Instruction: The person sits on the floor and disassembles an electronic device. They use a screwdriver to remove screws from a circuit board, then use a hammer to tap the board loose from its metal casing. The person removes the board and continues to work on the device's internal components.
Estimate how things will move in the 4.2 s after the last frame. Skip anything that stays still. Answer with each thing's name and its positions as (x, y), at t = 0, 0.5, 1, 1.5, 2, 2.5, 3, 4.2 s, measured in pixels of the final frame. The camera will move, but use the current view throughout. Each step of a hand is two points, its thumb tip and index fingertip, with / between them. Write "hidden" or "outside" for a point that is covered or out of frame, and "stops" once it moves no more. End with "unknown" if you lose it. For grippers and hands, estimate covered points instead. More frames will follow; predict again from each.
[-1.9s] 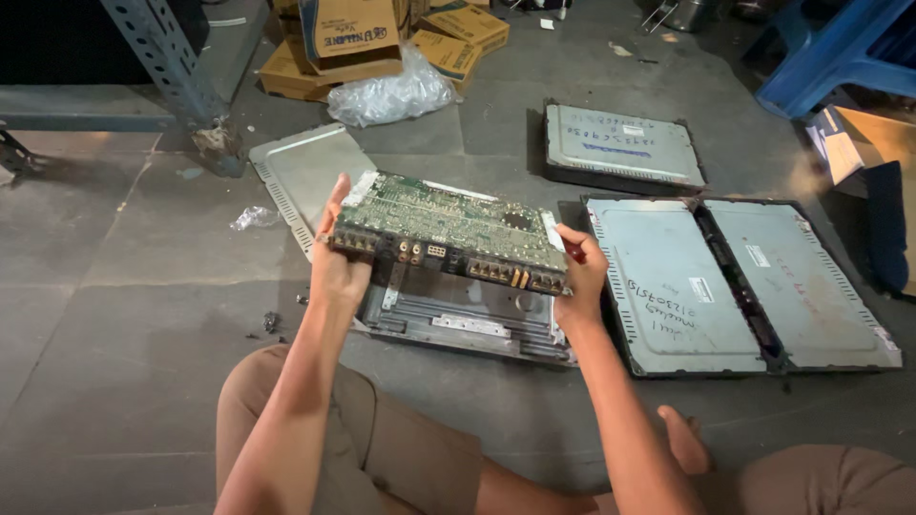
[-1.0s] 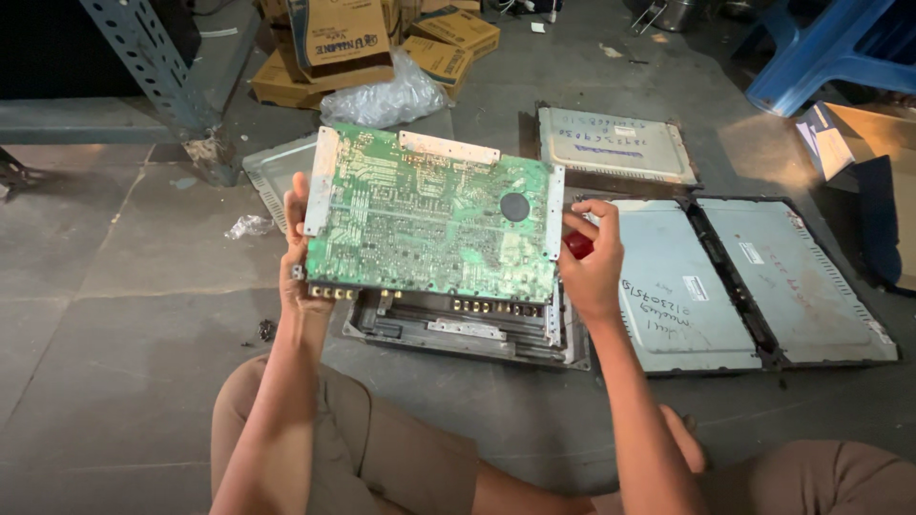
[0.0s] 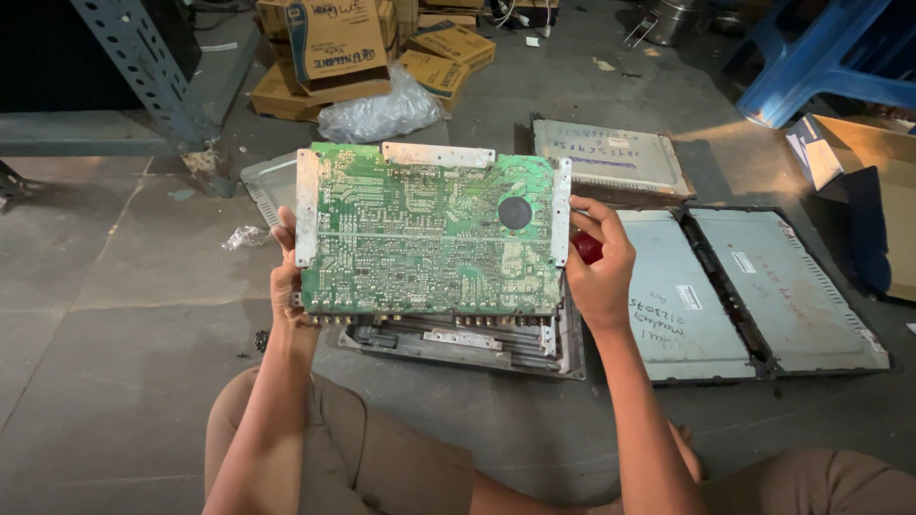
green circuit board with metal brackets: (432, 232) (434, 235) (438, 233) (438, 233) (437, 234) (438, 235) (447, 238) (460, 243)
left hand: (299, 262)/(279, 227) (307, 261)/(287, 227) (309, 257)/(290, 230) (316, 251)/(292, 228) (317, 243)/(299, 225) (319, 242)/(304, 227) (332, 253)/(316, 235) (349, 260)/(335, 247)

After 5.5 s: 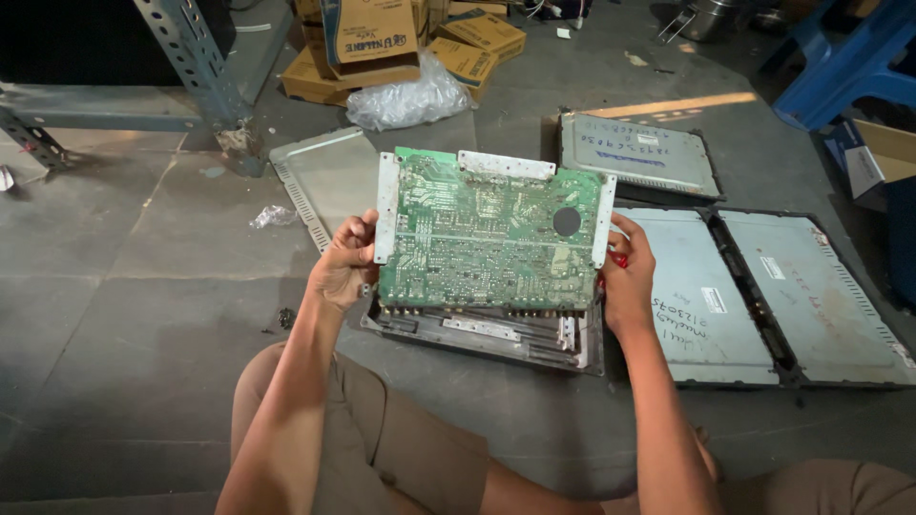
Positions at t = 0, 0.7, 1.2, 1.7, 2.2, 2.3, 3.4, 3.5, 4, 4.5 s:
green circuit board with metal brackets: (492, 232) (497, 234) (503, 234) (503, 236) (497, 235) (498, 236) (494, 241) (494, 244) (481, 261) (479, 270)
stubby red-handled screwdriver: (617, 259) (627, 257) (633, 255) (636, 254) hidden hidden hidden hidden (590, 303) (589, 312)
left hand: (372, 250)/(359, 232) (374, 247)/(361, 236) (379, 253)/(365, 240) (378, 257)/(363, 241) (379, 245)/(368, 224) (378, 245)/(369, 223) (380, 244)/(373, 211) (381, 244)/(379, 212) (382, 251)/(384, 230) (376, 239)/(380, 232)
right hand: (593, 244)/(606, 216) (601, 242)/(616, 213) (608, 243)/(622, 211) (609, 242)/(623, 211) (601, 247)/(613, 213) (601, 249)/(612, 215) (595, 265)/(600, 241) (593, 267)/(595, 246) (583, 278)/(573, 269) (581, 285)/(579, 285)

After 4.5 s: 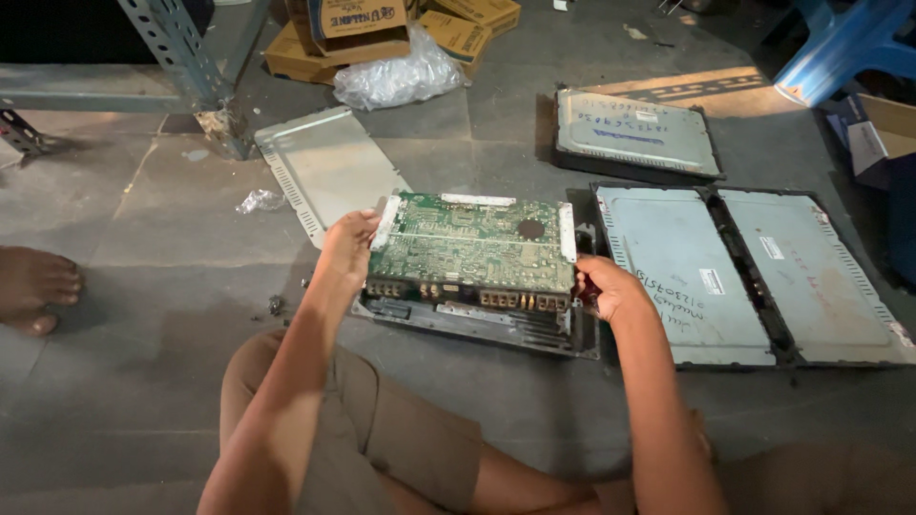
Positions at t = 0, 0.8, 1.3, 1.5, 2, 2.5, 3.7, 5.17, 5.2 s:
left hand: (367, 217)/(371, 210) (384, 226)/(386, 222) (380, 223)/(384, 221) (376, 219)/(381, 218) (372, 214)/(379, 214) (390, 225)/(383, 223) (388, 218)/(382, 218) (382, 223)/(378, 221) (380, 223)/(377, 221)
right hand: (577, 263)/(575, 264) (570, 280)/(566, 282) (560, 287)/(564, 286) (559, 286)/(563, 283) (559, 282)/(563, 277) (563, 275)/(565, 272) (532, 264)/(519, 251) (599, 235)/(591, 257) (600, 235)/(591, 257)

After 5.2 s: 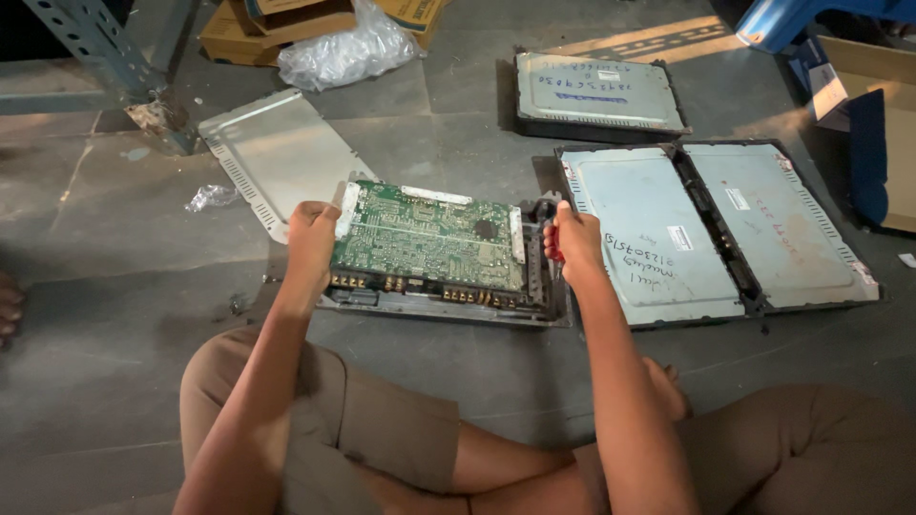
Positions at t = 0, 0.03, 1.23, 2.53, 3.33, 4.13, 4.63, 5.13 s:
stubby red-handled screwdriver: (552, 243) (553, 243) (553, 232) (551, 229) (547, 236) (541, 228) (464, 239) (452, 249)
left hand: (333, 210)/(331, 209) (332, 211)/(329, 209) (329, 217)/(324, 218) (331, 219)/(324, 219) (330, 218)/(325, 220) (329, 218)/(322, 218) (365, 231)/(351, 213) (354, 233)/(349, 222)
right hand: (560, 203)/(553, 226) (560, 203)/(553, 227) (548, 229)/(549, 214) (543, 228)/(546, 218) (540, 232)/(543, 220) (538, 210)/(545, 204) (444, 248)/(447, 236) (433, 265)/(443, 246)

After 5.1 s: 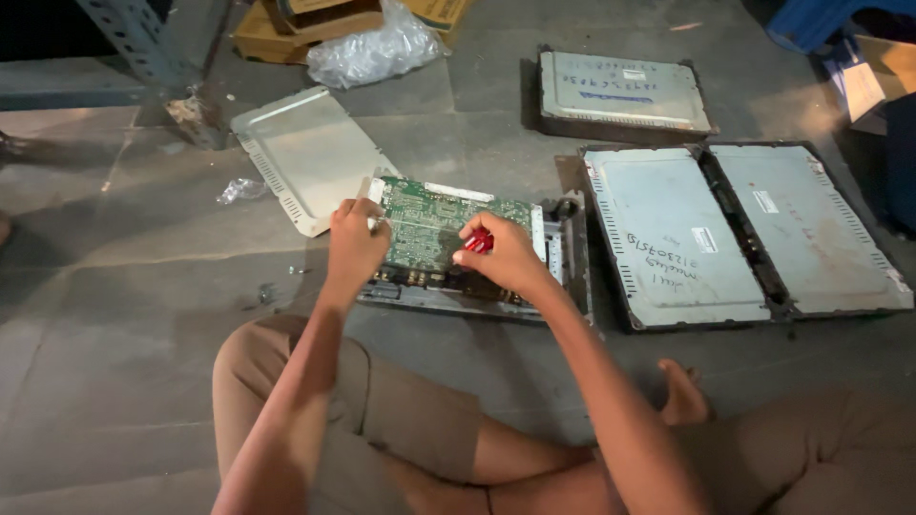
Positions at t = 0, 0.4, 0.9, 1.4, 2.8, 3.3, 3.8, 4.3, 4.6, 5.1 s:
stubby red-handled screwdriver: (478, 243) (479, 227) (380, 200) (332, 219) (327, 217) (339, 214) (342, 211) (353, 212) (348, 211) (339, 210)
left hand: (383, 224)/(379, 213) (461, 237)/(456, 228) (366, 190)/(371, 185) (343, 221)/(345, 222) (351, 228)/(348, 223) (344, 217)/(342, 214) (351, 214)/(349, 208) (361, 215)/(357, 206) (356, 211)/(351, 202) (367, 220)/(349, 205)
right hand: (459, 258)/(469, 240) (472, 211)/(483, 225) (506, 220)/(505, 225) (551, 251)/(551, 253) (554, 243)/(549, 246) stops

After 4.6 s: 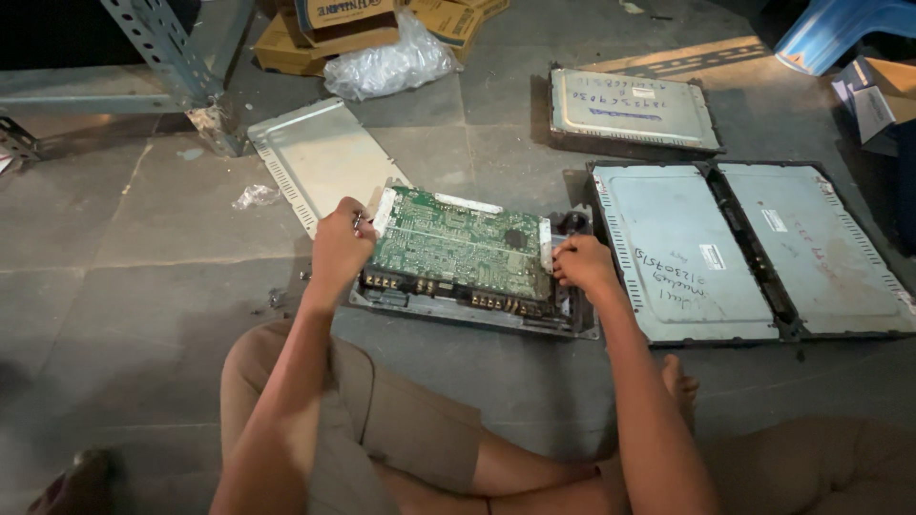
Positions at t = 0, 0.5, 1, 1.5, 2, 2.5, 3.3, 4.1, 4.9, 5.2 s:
stubby red-handled screwdriver: (358, 223) (349, 222) (344, 225) (332, 211) (340, 212) (381, 224) (455, 245) (469, 246) (466, 245) (441, 232)
left hand: (365, 223)/(361, 214) (376, 232)/(359, 217) (369, 226)/(359, 237) (346, 202)/(346, 214) (346, 196)/(351, 208) (349, 194)/(367, 205) (441, 212)/(451, 214) (457, 224)/(454, 224) (470, 234)/(450, 245) (450, 222)/(442, 234)
right hand: (561, 255)/(554, 254) (557, 255)/(554, 254) (551, 250)/(556, 261) (553, 237)/(558, 237) (495, 245)/(510, 269) (487, 243)/(489, 239) (442, 261)/(452, 220) (458, 256)/(473, 233) (456, 249)/(470, 228) (449, 252)/(463, 226)

